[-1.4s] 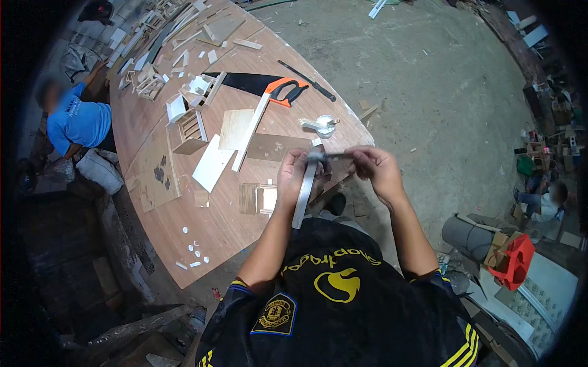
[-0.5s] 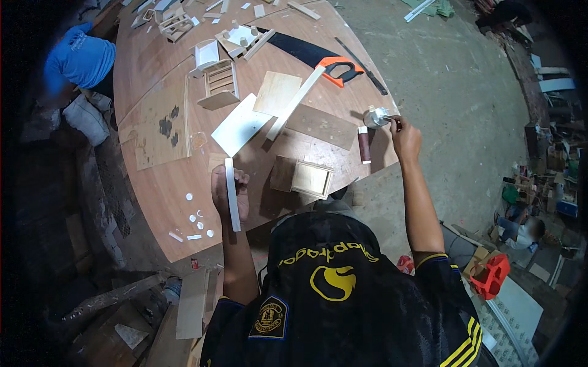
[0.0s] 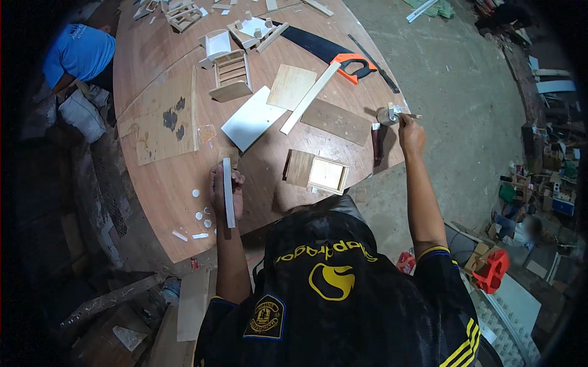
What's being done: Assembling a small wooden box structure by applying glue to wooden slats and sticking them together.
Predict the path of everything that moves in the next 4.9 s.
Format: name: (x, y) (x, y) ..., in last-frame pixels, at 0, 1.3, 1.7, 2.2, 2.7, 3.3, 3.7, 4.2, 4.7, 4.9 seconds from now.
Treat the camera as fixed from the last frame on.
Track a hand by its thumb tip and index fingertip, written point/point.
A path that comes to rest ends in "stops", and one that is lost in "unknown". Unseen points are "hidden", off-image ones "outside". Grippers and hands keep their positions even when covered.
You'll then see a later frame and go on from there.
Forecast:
small wooden box structure (toy truck body): (316, 172) (308, 170) (307, 170) (310, 161) (355, 151) (400, 144) (413, 150) (414, 152) (415, 154) (416, 160)
short wooden slat: (229, 193) (241, 210) (244, 206) (248, 207) (265, 195) (352, 189) (376, 198) (383, 201) (396, 206) (401, 206)
short wooden slat: hidden hidden hidden hidden (345, 160) (384, 142) (393, 147) (395, 149) (397, 151) (401, 154)
left hand: (217, 170)/(223, 167) (230, 190)/(236, 190) (233, 185)/(239, 186) (239, 186)/(248, 189) (254, 171)/(261, 171) (358, 215)/(380, 207) (379, 221)/(405, 215) (389, 225)/(417, 224) (397, 225)/(421, 215) (369, 199)/(384, 181)
right hand: (400, 117)/(402, 113) (325, 191)/(327, 163) (325, 189)/(325, 160) (325, 189)/(331, 158) (369, 180)/(341, 155) (413, 178)/(375, 132) (422, 183)/(387, 130) unknown

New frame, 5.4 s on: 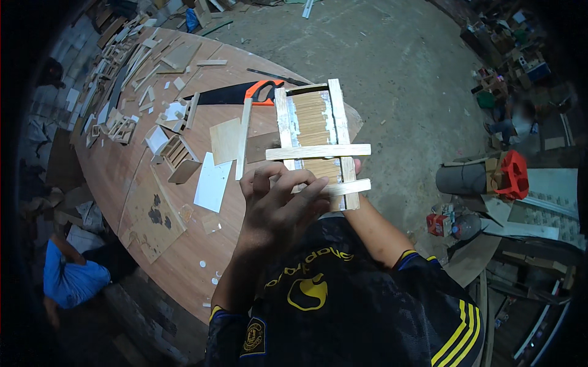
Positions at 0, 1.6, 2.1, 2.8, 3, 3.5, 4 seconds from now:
short wooden slat: (318, 151) hidden hidden (311, 162) (309, 161) (310, 154) hidden
left hand: (321, 208)/(321, 185) (312, 208)/(310, 185) (318, 205)/(319, 183) (295, 176)/(300, 157) (293, 175)/(298, 157) (294, 168)/(297, 149) unknown

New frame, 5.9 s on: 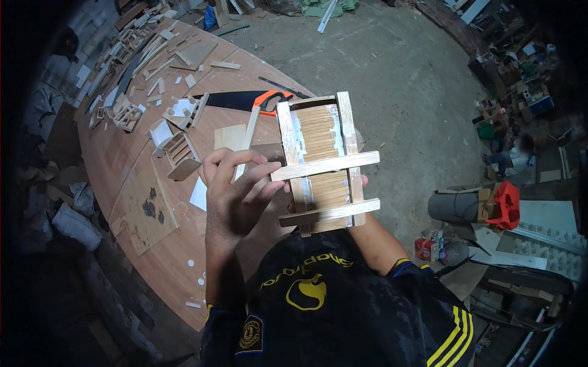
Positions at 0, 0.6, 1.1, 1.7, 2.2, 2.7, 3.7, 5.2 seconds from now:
small wooden box structure (toy truck body): (322, 161) (317, 158) (287, 172) (258, 208) (258, 209) (264, 209) stops
short wooden slat: (330, 213) (324, 206) (290, 211) hidden hidden hidden hidden hidden
short wooden slat: (325, 165) (320, 160) (277, 188) hidden hidden hidden hidden hidden
thin dark blade: hidden hidden hidden (323, 192) (323, 192) (323, 192) (275, 219) (257, 274)
left hand: (276, 186)/(274, 165) (271, 188)/(260, 156) (223, 209)/(217, 196) (217, 247)/(216, 241) (215, 250)/(215, 245) (215, 248)/(215, 243) (267, 282)/(263, 282) (215, 309)/(216, 308)
right hand: (370, 175)/(302, 153) (366, 178)/(299, 153) (293, 197)/(307, 157) (280, 220)/(272, 196) (282, 220)/(274, 196) (283, 221)/(273, 197) (279, 227)/(271, 219) (256, 279)/(246, 270)

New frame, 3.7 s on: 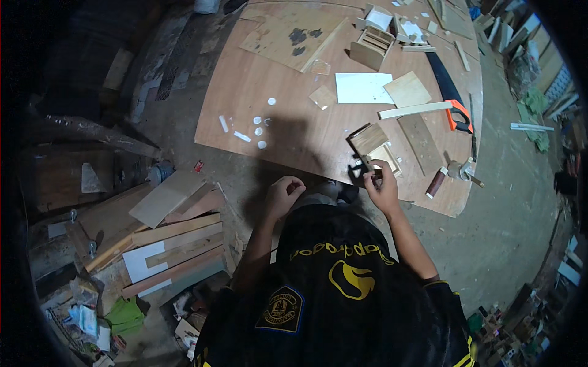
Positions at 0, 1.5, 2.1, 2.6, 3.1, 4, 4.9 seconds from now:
small round wooden wheel: (262, 144) (262, 144) (262, 144) (257, 144) (247, 140) (253, 148) (445, 166)
thin dark blade: (367, 166) (292, 172) hidden hidden hidden hidden hidden
left hand: (303, 188)/(299, 184) (232, 149)/(234, 148) (218, 158)/(220, 157) (211, 161)/(213, 159) (232, 154)/(235, 151) (261, 151)/(288, 160) (348, 140)/(337, 135)
right hand: (368, 176)/(372, 164) (291, 174)/(295, 160) (276, 159)/(279, 145) (272, 154)/(272, 142) (262, 154)/(269, 140) (268, 170)/(278, 150) (429, 178)/(437, 166)

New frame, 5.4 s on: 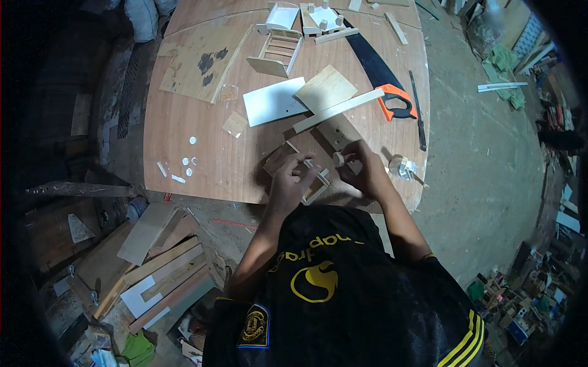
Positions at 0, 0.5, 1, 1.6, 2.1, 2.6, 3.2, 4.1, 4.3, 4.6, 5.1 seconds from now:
small wooden box structure (toy truck body): (292, 170) (292, 170) (292, 170) (292, 170) (296, 173) (296, 173) (297, 173) (281, 181) (268, 189) (258, 205) (266, 230)
small round wooden wheel: (338, 160) (342, 159) (338, 153) (335, 148) (326, 156) (314, 163) (312, 160) (309, 177) (320, 175) (330, 180) (358, 204)
left hand: (315, 167)/(310, 156) (338, 168)/(331, 156) (328, 157)/(328, 153) (270, 183)/(268, 186) (297, 187)/(289, 200) (295, 185)/(296, 200) (295, 184)/(295, 194) (273, 196)/(274, 189) (259, 208)/(265, 201) (241, 223)/(255, 211) (239, 253)/(259, 222)
right hand: (342, 170)/(346, 151) (341, 173)/(342, 155) (334, 163)/(332, 146) (337, 157)/(337, 140) (327, 164)/(330, 151) (316, 168)/(319, 160) (317, 167)/(316, 163) (317, 183)/(312, 167) (328, 184)/(322, 162) (339, 186)/(335, 159) (361, 207)/(353, 171)

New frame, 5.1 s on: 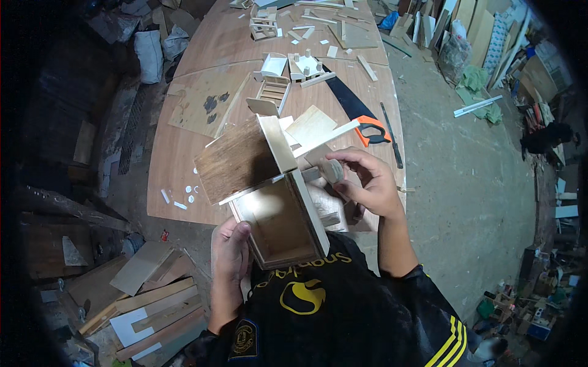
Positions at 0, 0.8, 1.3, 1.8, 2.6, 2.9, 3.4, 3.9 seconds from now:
small wooden box structure (toy truck body): (264, 193) (276, 190) (279, 190) (278, 189) (275, 188) (274, 188) (270, 188) (257, 171)
small round wooden wheel: (333, 171) (348, 173) (349, 173) (347, 171) (342, 167) (341, 166) (333, 170) (294, 155)
left hand: (240, 222)/(257, 213) (257, 226)/(265, 220) (258, 224)/(265, 212) (262, 225)/(263, 210) (260, 223)/(261, 210) (260, 224)/(261, 210) (251, 220)/(259, 209) (240, 201)/(239, 193)
right hand: (339, 189)/(329, 158) (346, 190)/(346, 157) (348, 189)/(347, 160) (347, 186)/(346, 157) (342, 183)/(341, 155) (341, 182)/(339, 152) (332, 190)/(339, 139) (342, 182)/(347, 141)

